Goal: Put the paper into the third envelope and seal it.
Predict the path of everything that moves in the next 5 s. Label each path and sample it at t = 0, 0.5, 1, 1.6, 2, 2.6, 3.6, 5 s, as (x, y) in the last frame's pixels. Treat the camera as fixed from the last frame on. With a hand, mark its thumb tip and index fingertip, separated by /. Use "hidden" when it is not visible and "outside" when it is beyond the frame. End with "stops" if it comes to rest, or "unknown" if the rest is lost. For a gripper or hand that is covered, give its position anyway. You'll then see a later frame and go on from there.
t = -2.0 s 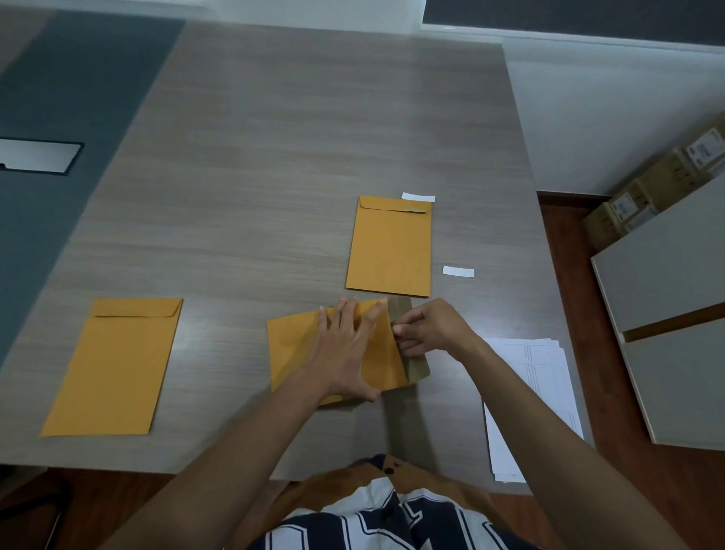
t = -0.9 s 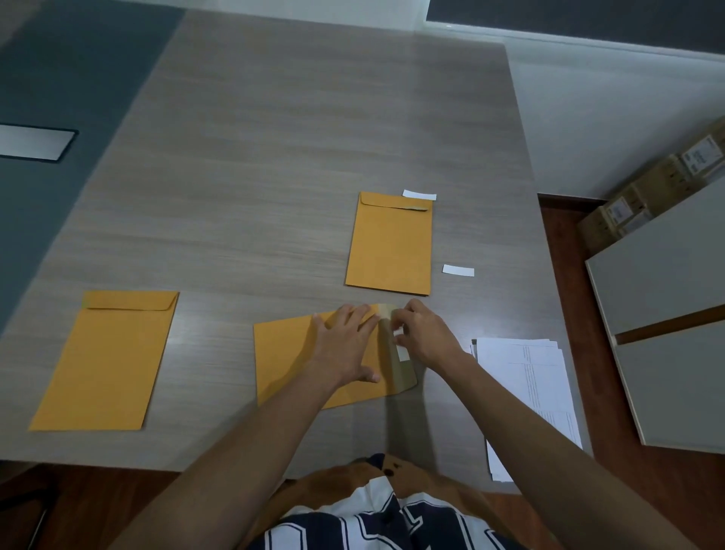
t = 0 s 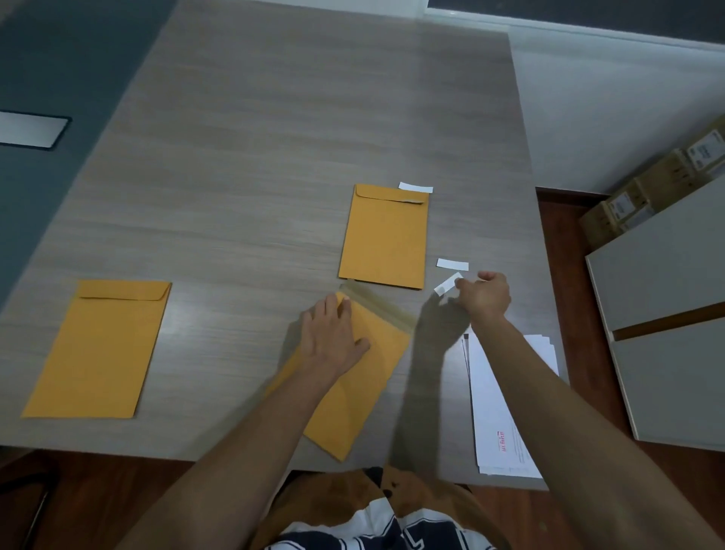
yellow envelope: (343, 374) (354, 380) (352, 380) (356, 378) (357, 380) (354, 377) (357, 375) (387, 244)
left hand: (369, 333)/(344, 296) (346, 348)/(334, 295) (331, 345)/(340, 313) (327, 355)/(331, 314) (371, 348)/(360, 305) (335, 334)/(343, 304) (347, 318)/(336, 305) (367, 191)/(362, 183)
right hand: (459, 284)/(477, 279) (399, 337)/(385, 306) (371, 354)/(366, 310) (410, 358)/(392, 322) (412, 360)/(398, 323) (413, 367)/(399, 327) (383, 326)/(397, 313) (404, 199)/(417, 190)

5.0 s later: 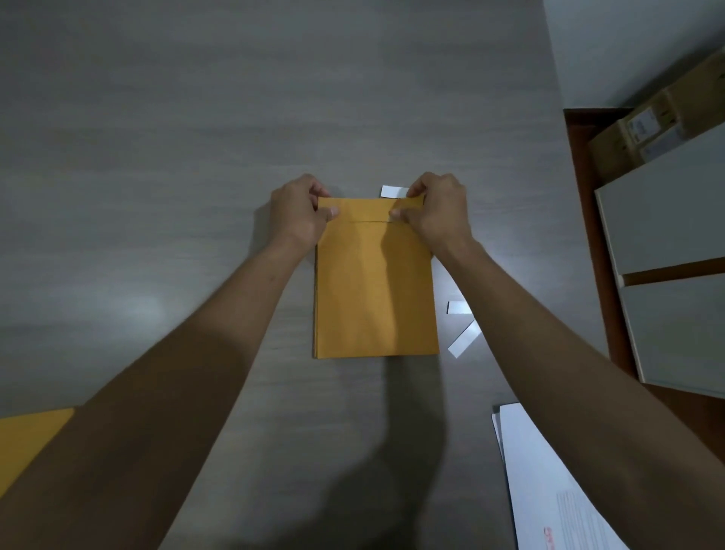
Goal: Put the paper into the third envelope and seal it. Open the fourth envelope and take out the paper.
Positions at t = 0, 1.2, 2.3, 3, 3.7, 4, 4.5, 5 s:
yellow envelope: (23, 442) (23, 442) (23, 442) (78, 435) (277, 413) (289, 418) (288, 427) (270, 457)
left hand: (336, 209)/(327, 197) (372, 259)/(357, 212) (279, 351)/(249, 303) (39, 542)/(16, 507) (270, 524)/(268, 482) (284, 516)/(282, 483) (281, 509)/(271, 489) (371, 509)/(369, 503)
right hand: (391, 213)/(409, 196) (396, 248)/(391, 221) (340, 334)/(335, 297) (135, 483)/(117, 442) (327, 478)/(346, 451) (371, 471)/(375, 473) (386, 461)/(394, 452) (443, 466)/(449, 450)

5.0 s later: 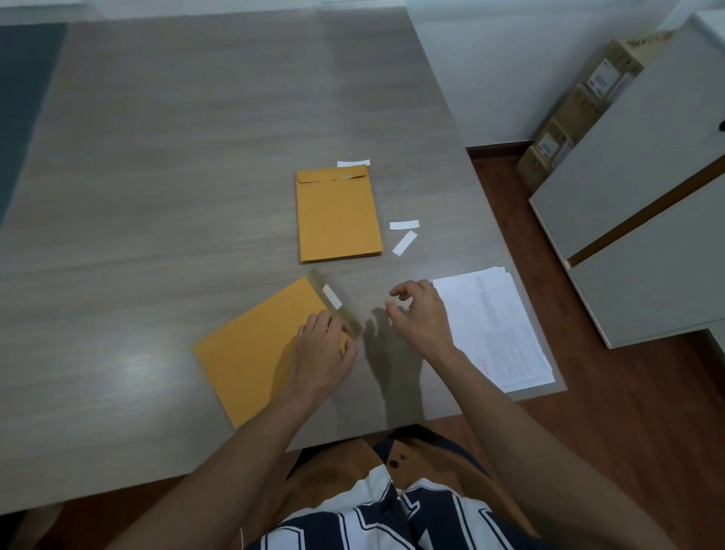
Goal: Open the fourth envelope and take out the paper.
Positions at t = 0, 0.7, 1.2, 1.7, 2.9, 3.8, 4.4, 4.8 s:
printed white papers: (493, 330) (507, 334) (511, 336) (520, 340) (480, 297) (476, 313) (421, 275) (385, 283)
left hand: (345, 343)/(343, 337) (479, 320)/(455, 315) (482, 323)/(450, 317) (497, 316)/(482, 313) (441, 299)/(434, 278) (432, 328)/(440, 312) (321, 300)/(305, 290) (343, 322)/(284, 317)
right hand: (389, 301)/(393, 295) (515, 325)/(534, 307) (518, 328)/(537, 312) (522, 329)/(541, 314) (497, 302)/(499, 285) (490, 325)/(499, 309) (439, 281)/(446, 261) (405, 282)/(408, 274)

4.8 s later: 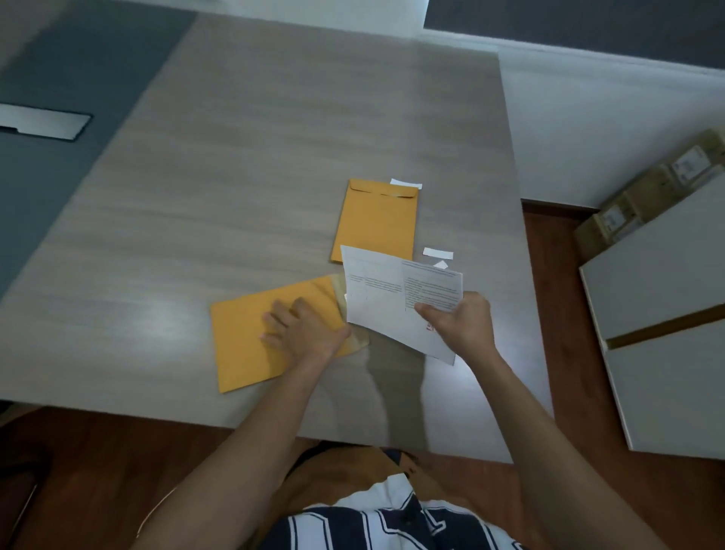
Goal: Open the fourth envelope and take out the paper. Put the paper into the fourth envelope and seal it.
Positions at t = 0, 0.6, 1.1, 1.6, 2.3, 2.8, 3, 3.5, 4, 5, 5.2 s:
yellow envelope: (281, 332) (280, 333) (281, 331) (283, 332) (295, 332) (298, 330) (300, 330) (301, 329) (296, 333) stops
printed white papers: (401, 301) (394, 318) (371, 323) (375, 326) (369, 325) (367, 322) (363, 324) hidden hidden hidden hidden
left hand: (352, 327)/(300, 306) (348, 334)/(303, 303) (348, 333)/(303, 298) (324, 371)/(327, 276) (337, 373)/(343, 280) (342, 371)/(345, 275) (344, 371)/(347, 274) (342, 367)/(347, 274) (345, 349)/(342, 300) stops
right hand: (421, 306)/(427, 299) (410, 322)/(413, 305) (379, 322)/(384, 307) (405, 315)/(405, 302) (381, 315)/(378, 307) (377, 311)/(372, 309) (363, 312)/(362, 314) (354, 316)/(352, 317) (364, 324)/(364, 311) stops

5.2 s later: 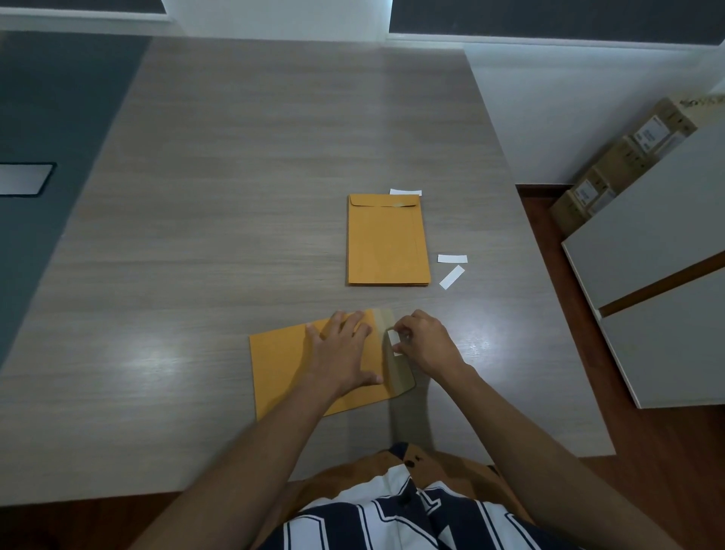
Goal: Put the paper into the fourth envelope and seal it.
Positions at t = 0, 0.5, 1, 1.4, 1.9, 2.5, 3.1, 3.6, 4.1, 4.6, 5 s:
yellow envelope: (323, 364) (324, 365) (323, 365) (349, 375) (388, 385) stops
white adhesive backing strip: (394, 341) (395, 341) (398, 330) (459, 289) (468, 284) stops
left hand: (383, 377)/(368, 327) (383, 376)/(368, 327) (384, 375)/(369, 325) (388, 346)/(367, 311) (387, 354)/(367, 315) (380, 357)/(369, 324) (364, 359)/(360, 322) (404, 363)/(399, 330) (367, 358)/(364, 322) (362, 360)/(361, 326) (360, 359)/(359, 332)
right hand: (395, 343)/(395, 327) (392, 340)/(395, 327) (401, 319)/(403, 317) (472, 289)/(470, 282) (423, 328)/(432, 289) (406, 356)/(405, 334) (421, 359)/(402, 328) (442, 370)/(429, 348) (437, 376)/(425, 342) (411, 350)/(393, 331) (438, 372)/(425, 348)

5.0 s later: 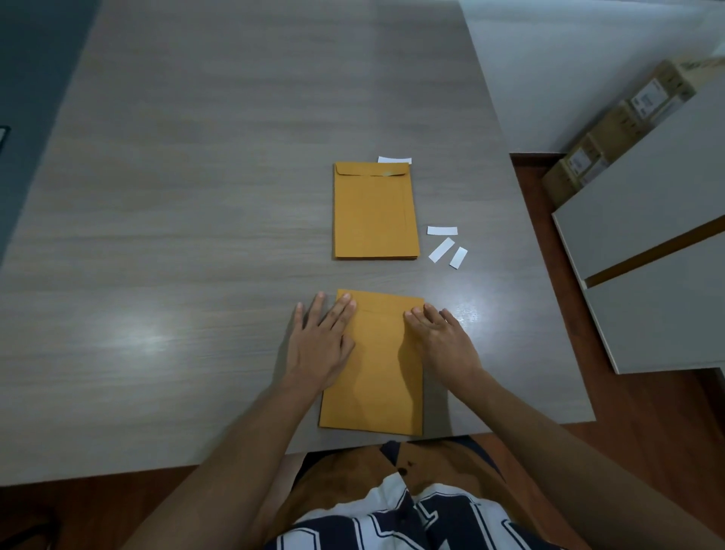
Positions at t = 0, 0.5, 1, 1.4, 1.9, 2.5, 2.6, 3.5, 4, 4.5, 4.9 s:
yellow envelope: (375, 361) (374, 363) (382, 280) (378, 216) (373, 215) (369, 277) (368, 284) (368, 284) (366, 287) (365, 295) (360, 284)
stack of yellow envelopes: hidden hidden hidden hidden hidden (369, 279) (368, 285) (368, 286) (366, 289) (366, 296) (361, 285)
left hand: (348, 334)/(347, 307) (367, 309)/(357, 281) (352, 224)/(347, 215) (346, 169)/(340, 159) (360, 182)/(352, 161) (353, 239)/(346, 215) (351, 245)/(346, 221) (354, 256)/(351, 238) (342, 237)/(324, 229) (349, 245)/(331, 240) (337, 231)/(329, 224)
right hand: (426, 345)/(413, 322) (390, 308)/(398, 291) (397, 219)/(403, 212) (388, 163)/(393, 156) (382, 167)/(388, 162) (382, 230)/(369, 228) (381, 242)/(368, 234) (380, 256)/(371, 238) (375, 242)/(400, 225) (370, 251)/(403, 230) (370, 236)/(383, 229)

